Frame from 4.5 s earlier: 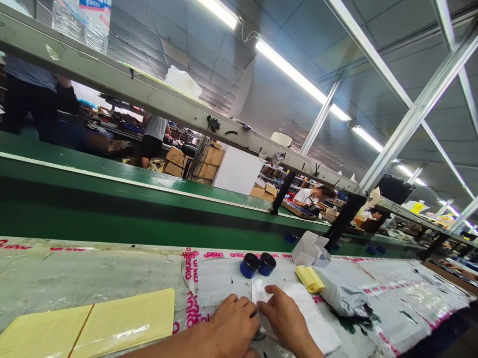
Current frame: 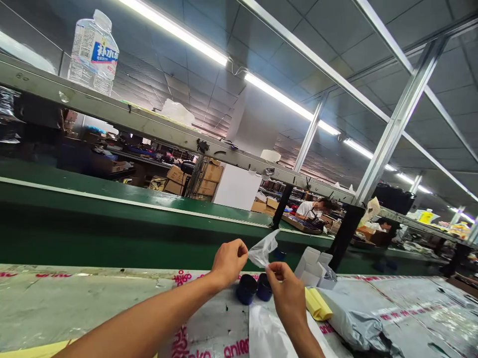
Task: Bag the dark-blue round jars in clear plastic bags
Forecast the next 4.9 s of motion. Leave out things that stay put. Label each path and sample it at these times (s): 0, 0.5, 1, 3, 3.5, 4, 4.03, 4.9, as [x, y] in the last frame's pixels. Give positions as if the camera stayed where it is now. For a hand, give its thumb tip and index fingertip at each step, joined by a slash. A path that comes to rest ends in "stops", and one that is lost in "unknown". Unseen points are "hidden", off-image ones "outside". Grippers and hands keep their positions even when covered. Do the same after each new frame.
dark-blue round jar: [246, 289] [246, 289] [246, 291] [243, 312] [172, 279] [19, 307] [19, 308] [26, 301]
clear plastic bag: [263, 250] [255, 277] [250, 285] [249, 305] [177, 277] [31, 300] [32, 299] [34, 294]
left hand: [243, 258]/[246, 260] [235, 280]/[236, 282] [234, 294]/[234, 297] [255, 300]/[253, 300] [173, 270]/[172, 272] [35, 264]/[42, 276] [36, 264]/[45, 273] outside
right hand: [267, 269]/[266, 273] [263, 294]/[259, 299] [265, 312]/[253, 312] unknown

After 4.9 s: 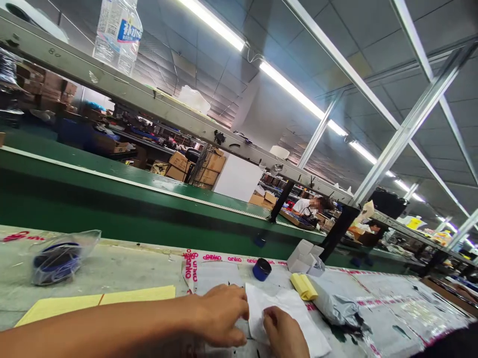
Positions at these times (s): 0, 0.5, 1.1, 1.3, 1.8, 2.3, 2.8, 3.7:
clear plastic bag: [265, 310] [276, 312] [277, 296] [278, 296] [286, 298] [274, 281] [280, 242] [266, 261]
left hand: [244, 347]/[250, 324] [263, 339]/[255, 333] [279, 301]/[274, 288] [275, 310]/[273, 293] [280, 291]/[273, 288] [265, 270]/[258, 274] [265, 248]/[265, 250] [253, 264]/[253, 265]
right hand: [268, 315]/[261, 320] [294, 292]/[290, 294] [290, 284]/[277, 285] [284, 276]/[272, 287] [272, 286]/[271, 296] [284, 279]/[289, 291] [277, 253]/[278, 257] [279, 279]/[273, 276]

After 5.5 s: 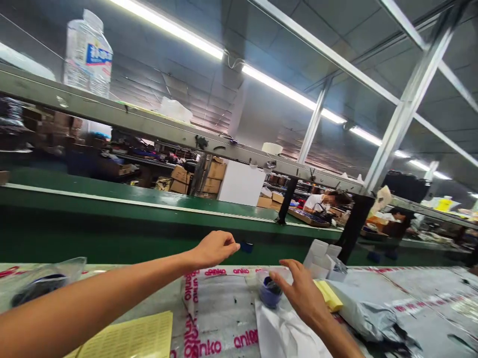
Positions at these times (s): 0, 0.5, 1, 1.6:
dark-blue round jar: [39, 290] [39, 290] [16, 319] [165, 286]
dark-blue round jar: [270, 291] [261, 294] [252, 296] [167, 291]
clear plastic bag: [48, 282] [48, 282] [27, 312] [163, 289]
clear plastic bag: [272, 284] [267, 285] [262, 285] [184, 282]
left hand: [240, 246]/[232, 254] [126, 228]/[121, 237] [45, 294]/[60, 285] [173, 272]/[173, 274]

